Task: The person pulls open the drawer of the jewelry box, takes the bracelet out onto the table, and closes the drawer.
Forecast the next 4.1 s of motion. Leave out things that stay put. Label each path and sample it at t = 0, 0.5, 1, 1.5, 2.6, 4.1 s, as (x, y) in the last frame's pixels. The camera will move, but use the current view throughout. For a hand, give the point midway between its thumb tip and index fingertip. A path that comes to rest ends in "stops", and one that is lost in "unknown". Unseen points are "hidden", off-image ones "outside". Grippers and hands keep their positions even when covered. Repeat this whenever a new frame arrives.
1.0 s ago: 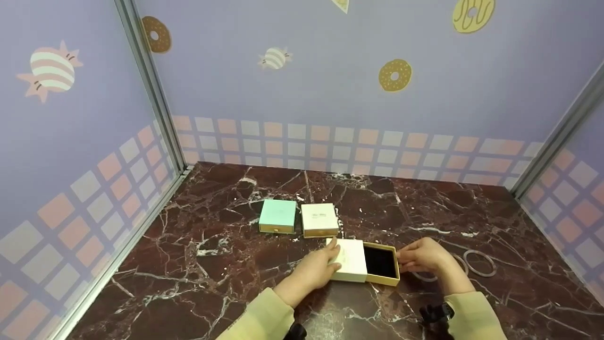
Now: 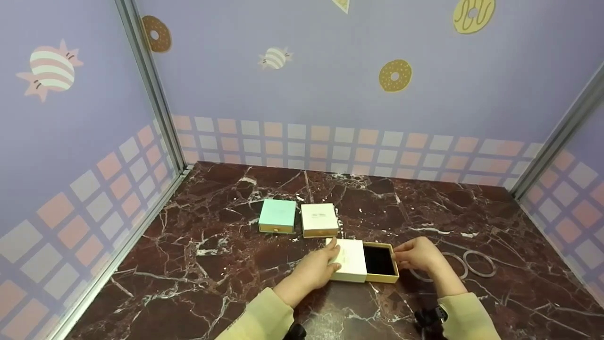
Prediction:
right hand: (388, 253) (385, 253) (381, 252) (378, 252) (370, 251) (362, 251)

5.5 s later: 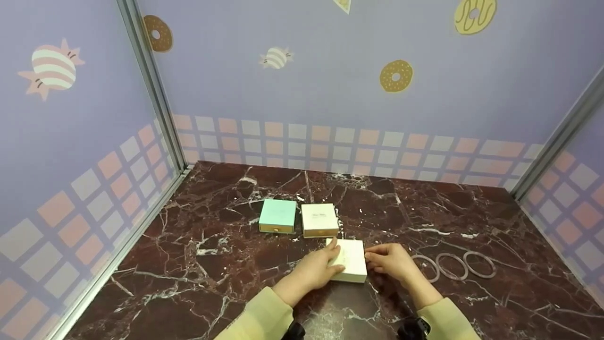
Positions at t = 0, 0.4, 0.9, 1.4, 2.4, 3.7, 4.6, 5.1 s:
cream jewelry box with yellow drawer: (347, 260) (348, 260) (347, 260) (353, 267) (350, 263) (358, 256) (371, 234) (370, 227)
left hand: (339, 253) (339, 256) (339, 257) (344, 263) (328, 250) (340, 244) (353, 223) (351, 216)
right hand: (361, 250) (365, 244) (362, 243) (356, 247) (359, 255) (369, 251) (381, 231) (380, 226)

